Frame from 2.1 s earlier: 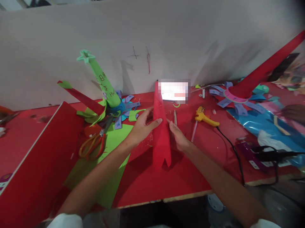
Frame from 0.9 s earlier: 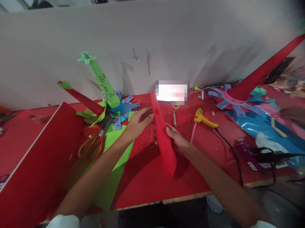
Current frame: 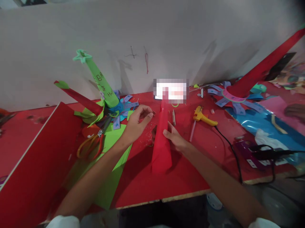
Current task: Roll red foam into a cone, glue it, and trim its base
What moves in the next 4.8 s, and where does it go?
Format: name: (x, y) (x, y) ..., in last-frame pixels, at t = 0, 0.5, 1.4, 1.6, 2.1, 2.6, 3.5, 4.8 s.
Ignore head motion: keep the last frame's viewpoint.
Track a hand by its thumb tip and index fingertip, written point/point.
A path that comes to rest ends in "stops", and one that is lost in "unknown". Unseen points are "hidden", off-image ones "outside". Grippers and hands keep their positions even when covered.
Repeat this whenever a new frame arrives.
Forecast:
left hand: (154, 114)/(152, 113) (156, 116)/(155, 114) (158, 118)/(158, 113) (157, 117)/(158, 112) (158, 118)/(160, 113) (154, 115)/(159, 112) (152, 116)/(160, 112) (153, 119)/(163, 115)

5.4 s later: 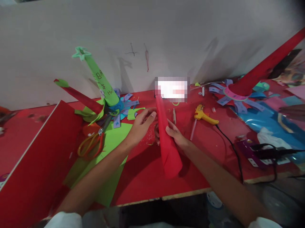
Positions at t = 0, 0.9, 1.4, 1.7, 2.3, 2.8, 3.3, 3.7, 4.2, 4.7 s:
right hand: (164, 127)/(156, 120) (163, 127)/(155, 125) (164, 128)/(155, 126) (164, 127)/(156, 128) (163, 129)/(152, 124) stops

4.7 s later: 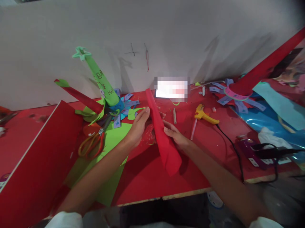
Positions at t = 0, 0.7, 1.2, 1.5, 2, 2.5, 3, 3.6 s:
red foam cone: (163, 134) (136, 119) (143, 113) (148, 111) (154, 110) (153, 115) (154, 120) (153, 120)
left hand: (154, 108)/(159, 111) (123, 101)/(123, 100) (124, 97)/(126, 97) (118, 96)/(123, 99) (116, 96)/(111, 100) (117, 108)/(114, 112) (122, 118)/(120, 119) (118, 117)/(118, 119)
right hand: (162, 128)/(154, 122) (172, 110)/(163, 118) (164, 117)/(163, 111) (167, 118)/(163, 114) (174, 113)/(172, 110) (175, 114)/(172, 112) (177, 115)/(173, 116) (174, 117)/(172, 117)

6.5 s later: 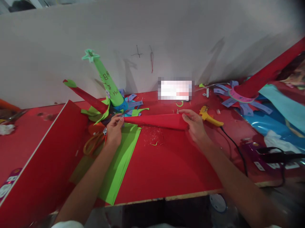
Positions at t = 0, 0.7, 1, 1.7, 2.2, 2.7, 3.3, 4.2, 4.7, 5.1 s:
red foam cone: (157, 121) (157, 119) (157, 119) (156, 122) (155, 122) (149, 126) (150, 126) (160, 125) (158, 114) (160, 117)
right hand: (182, 114)/(179, 112) (181, 115)/(181, 110) (180, 115)/(181, 111) (179, 116)/(177, 114) (178, 116)/(177, 114) (171, 122)/(169, 120) (174, 119)/(173, 117) (173, 123)/(168, 122) (186, 113)/(181, 113) (176, 119)/(177, 116)

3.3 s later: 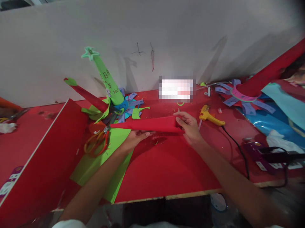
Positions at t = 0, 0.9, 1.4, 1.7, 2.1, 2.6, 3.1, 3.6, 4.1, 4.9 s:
red foam cone: (151, 125) (161, 124) (159, 113) (161, 116) (161, 118) (163, 104) (140, 81) (141, 85) (140, 81) (95, 61)
yellow-handled scissors: (103, 134) (103, 134) (103, 134) (103, 134) (103, 134) (103, 134) (103, 134) (108, 152) (111, 153) (135, 135)
left hand: (151, 132)/(151, 128) (155, 133)/(163, 116) (153, 120)/(153, 103) (157, 124)/(157, 109) (159, 131)/(160, 112) (168, 123)/(162, 99) (144, 108)/(134, 82) (145, 107)/(135, 85) (144, 106)/(135, 86) (113, 86)/(112, 82)
right hand: (175, 118)/(174, 115) (174, 122)/(169, 121) (187, 111)/(182, 111) (177, 117)/(178, 114) (180, 117)/(179, 116) (171, 123)/(167, 123) (113, 152)/(105, 154) (107, 149)/(110, 143) (114, 144)/(111, 140) (150, 143)/(153, 137)

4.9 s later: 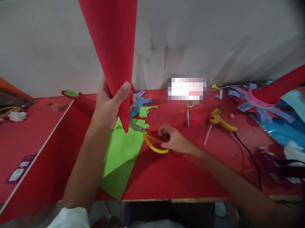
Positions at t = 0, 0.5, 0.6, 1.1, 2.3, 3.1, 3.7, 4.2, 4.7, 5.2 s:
red foam cone: (114, 54) (135, 106) (136, 110) (144, 114) (148, 102) (149, 104) (150, 102) (151, 104) (153, 107) (153, 107)
yellow-handled scissors: (144, 134) (167, 120) (168, 121) (191, 122) (184, 125) (183, 126) stops
left hand: (130, 81)/(128, 77) (134, 106)/(139, 111) (135, 107)/(141, 114) (147, 116)/(145, 111) (156, 110)/(151, 98) (158, 111)/(152, 101) (156, 110)/(151, 102) (157, 113)/(153, 103) (161, 118)/(158, 108) (160, 118)/(154, 113)
right hand: (158, 143)/(161, 137) (170, 142)/(169, 131) (168, 140)/(170, 131) (180, 127)/(188, 127) (177, 132)/(181, 129) (176, 132)/(186, 132) (176, 133)/(190, 133) (175, 135)/(182, 132) (175, 134)/(184, 133) (175, 133)/(188, 134)

